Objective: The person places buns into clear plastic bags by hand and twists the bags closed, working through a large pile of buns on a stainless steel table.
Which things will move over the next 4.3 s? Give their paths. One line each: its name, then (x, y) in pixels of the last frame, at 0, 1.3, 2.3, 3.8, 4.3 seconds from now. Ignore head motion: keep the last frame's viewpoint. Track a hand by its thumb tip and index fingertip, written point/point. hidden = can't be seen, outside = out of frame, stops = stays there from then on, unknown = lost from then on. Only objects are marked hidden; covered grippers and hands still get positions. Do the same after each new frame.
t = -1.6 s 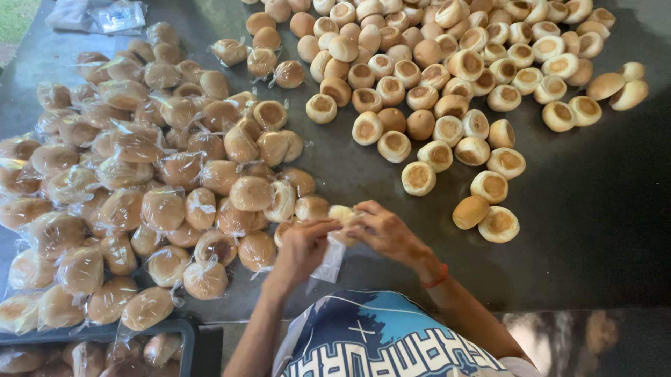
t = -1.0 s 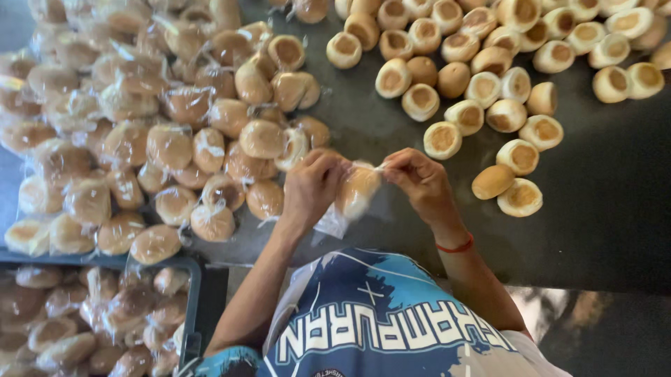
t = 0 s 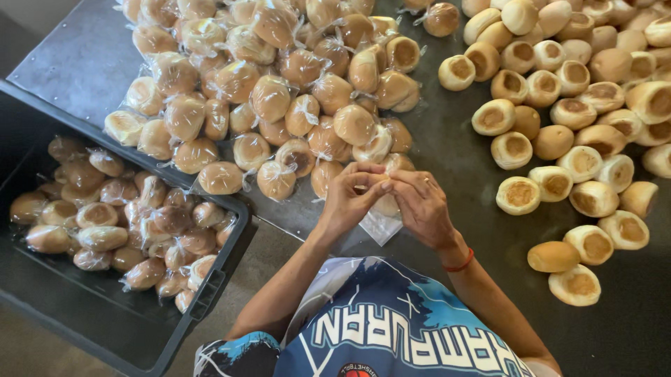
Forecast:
golden bun: (518, 195) (518, 195) (518, 195) (518, 195) (509, 182)
clear plastic bag: hidden (389, 214) (421, 179) (429, 238) (431, 237)
left hand: (384, 187)/(384, 186) (379, 222)/(374, 197) (396, 198)/(397, 188) (430, 203)/(428, 197) (416, 236)/(442, 230)
right hand: (390, 191)/(390, 181) (402, 223)/(407, 216) (444, 179)/(446, 179) (442, 206)/(446, 205) (492, 191)/(519, 168)

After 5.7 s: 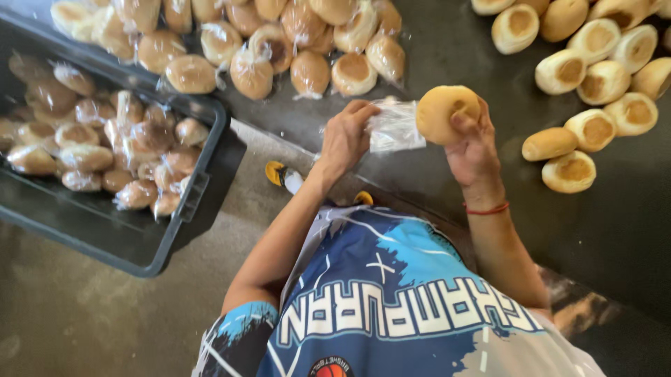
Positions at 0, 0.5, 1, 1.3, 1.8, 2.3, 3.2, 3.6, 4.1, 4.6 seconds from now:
golden bun: (448, 114) (408, 126) (399, 111) (391, 109) (391, 116) (384, 133) (402, 149) (373, 118) outside (438, 6)
clear plastic bag: (384, 117) (365, 173) (386, 130) (381, 129) (368, 149) (388, 121) (402, 143) (374, 116) outside (438, 6)
clear plastic bag: hidden hidden hidden hidden hidden hidden hidden (365, 169) (361, 108) (419, 102)
left hand: (367, 131)/(380, 117) (394, 139)/(401, 97) (386, 130)/(398, 84) (390, 122)/(401, 84) (389, 118)/(402, 83) (382, 103)/(389, 90) (393, 126)/(394, 110) (373, 113)/(379, 113) (334, 81)/(305, 36) (416, 44)/(408, 64)
right hand: (456, 119)/(457, 90) (401, 143)/(440, 97) (408, 137)/(408, 104) (396, 133)/(399, 99) (388, 132)/(380, 111) (429, 107)/(432, 104) (411, 100)/(405, 98) (371, 115)/(372, 100) (385, 17)/(386, 12) (490, 48)/(477, 54)

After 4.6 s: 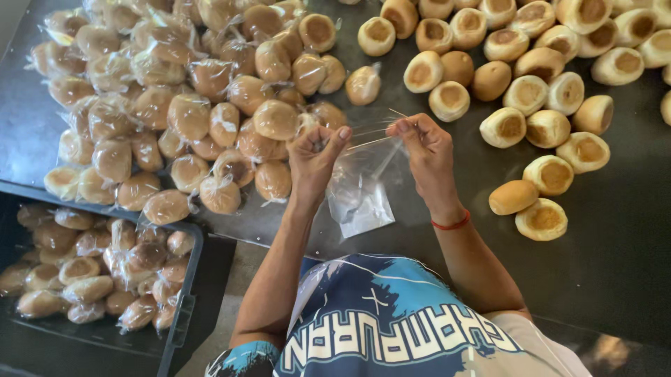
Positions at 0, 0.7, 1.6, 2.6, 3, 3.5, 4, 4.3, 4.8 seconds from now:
golden bun: (423, 71) (423, 71) (395, 125) (376, 156) (362, 116) (321, 201) (317, 204) (322, 193) (348, 106)
clear plastic bag: (362, 173) (379, 198) (361, 171) (367, 173) (362, 124) (320, 202) (315, 203) (322, 193) (346, 107)
clear plastic bag: hidden hidden hidden hidden (325, 219) (319, 244) (328, 238) (333, 235) (332, 183)
left hand: (347, 131)/(347, 145) (369, 162)/(372, 166) (373, 148)/(368, 109) (352, 176)/(370, 145) (348, 159)/(346, 152) (329, 180)/(333, 177) (324, 174)/(320, 165) (332, 169)/(331, 166) (333, 161)/(326, 142)
right hand: (402, 124)/(395, 130) (386, 161)/(390, 155) (389, 133)/(403, 102) (382, 178)/(385, 143) (392, 158)/(390, 156) (332, 194)/(325, 191) (326, 181)/(315, 175) (328, 173)/(332, 172) (355, 158)/(347, 150)

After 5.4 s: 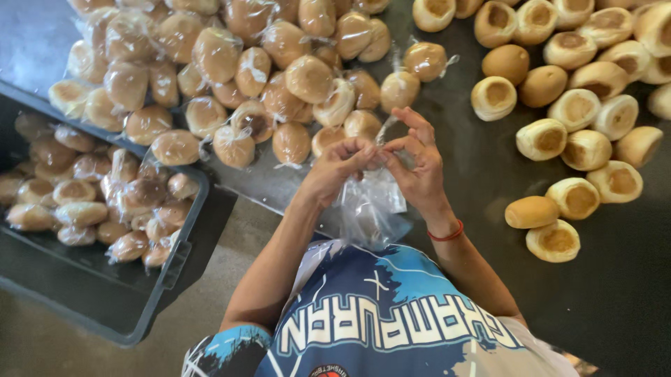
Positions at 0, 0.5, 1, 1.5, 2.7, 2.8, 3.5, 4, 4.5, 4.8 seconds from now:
golden bun: (493, 97) (498, 105) (402, 124) (384, 142) (398, 187) (399, 179) (357, 131) (347, 123) (388, 63) (388, 63)
clear plastic bag: (367, 204) (376, 153) (375, 178) (378, 163) (398, 182) (398, 174) (356, 131) (347, 123) (388, 63) (388, 63)
clear plastic bag: hidden hidden hidden hidden (343, 208) (342, 206) (336, 190) (329, 187) (362, 147) (368, 164)
left hand: (368, 151)/(369, 155) (357, 146)/(373, 133) (401, 152)/(400, 117) (375, 159)/(387, 115) (391, 158)/(393, 155) (395, 152)/(398, 142) (340, 121)/(343, 119) (333, 124)/(322, 105) (338, 130)/(339, 124) (358, 127)/(352, 129)
right hand: (382, 156)/(384, 148) (482, 107)/(512, 82) (411, 138)/(433, 112) (384, 164)/(387, 120) (405, 138)/(401, 134) (408, 136)/(401, 136) (398, 127)/(401, 127) (379, 114)/(375, 120) (394, 112)/(389, 116) (384, 129)/(386, 123)

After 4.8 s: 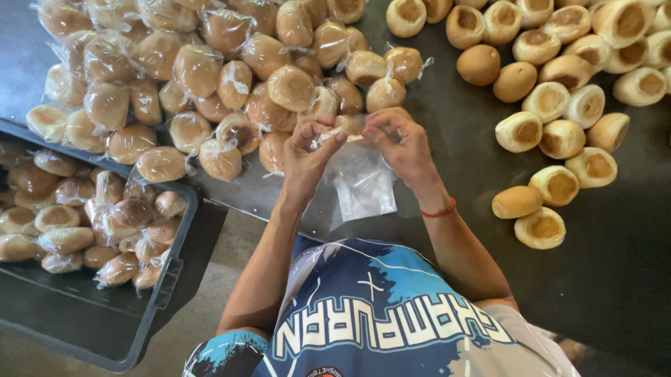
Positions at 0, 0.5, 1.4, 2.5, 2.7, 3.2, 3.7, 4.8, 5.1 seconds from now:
golden bun: (519, 131) (519, 131) (447, 136) (394, 159) (382, 147) (384, 178) (377, 145) (342, 112) (368, 89)
clear plastic bag: (354, 168) (361, 181) (387, 139) (380, 177) (374, 179) (384, 171) (376, 147) (343, 112) (368, 89)
clear plastic bag: hidden hidden hidden hidden hidden hidden (365, 221) (344, 184) (354, 151)
left hand: (342, 132)/(336, 135) (360, 142)/(363, 145) (392, 153)/(395, 145) (380, 171)/(386, 127) (385, 186)/(399, 148) (375, 161)/(378, 151) (372, 164)/(376, 168) (331, 133)/(323, 114) (340, 115)/(333, 97)
right hand: (368, 132)/(369, 126) (369, 153)/(380, 144) (466, 147)/(464, 122) (393, 183)/(402, 139) (385, 171)/(390, 147) (414, 163)/(417, 161) (380, 191)/(379, 185) (370, 107)/(369, 105) (367, 114)/(364, 113)

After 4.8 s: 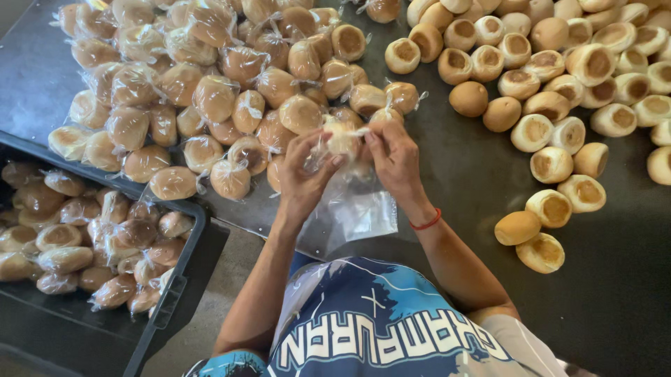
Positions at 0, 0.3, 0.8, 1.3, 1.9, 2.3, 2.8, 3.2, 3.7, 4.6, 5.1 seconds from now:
golden bun: (344, 138) (368, 117) stops
clear plastic bag: (344, 138) (368, 117) stops
golden bun: (403, 55) (403, 55) (403, 55) (409, 43) (437, 71) (410, 133) (451, 150) (423, 156) (401, 171) (387, 122) (382, 187)
clear plastic bag: (346, 204) (356, 174) (369, 182) (376, 129) (387, 94) (389, 157) (408, 199) (433, 192) (397, 184) (385, 127) (383, 184)
left hand: (334, 157)/(327, 139) (343, 140)/(336, 124) (362, 147)/(361, 146) (336, 121)/(338, 116) (385, 92)/(381, 63) (392, 140)/(410, 101) (370, 147)/(381, 101) (399, 170)/(424, 126) (389, 169)/(413, 132) (373, 142)/(377, 154) (376, 170)/(388, 153)
right hand: (371, 134)/(370, 131) (368, 139)/(365, 139) (385, 149)/(400, 138) (384, 64)/(398, 34) (441, 77)/(456, 47) (407, 156)/(428, 117) (438, 165)/(462, 132) (419, 179)/(448, 144) (408, 192)/(408, 160) (391, 174)/(392, 171) (387, 154)/(384, 154)

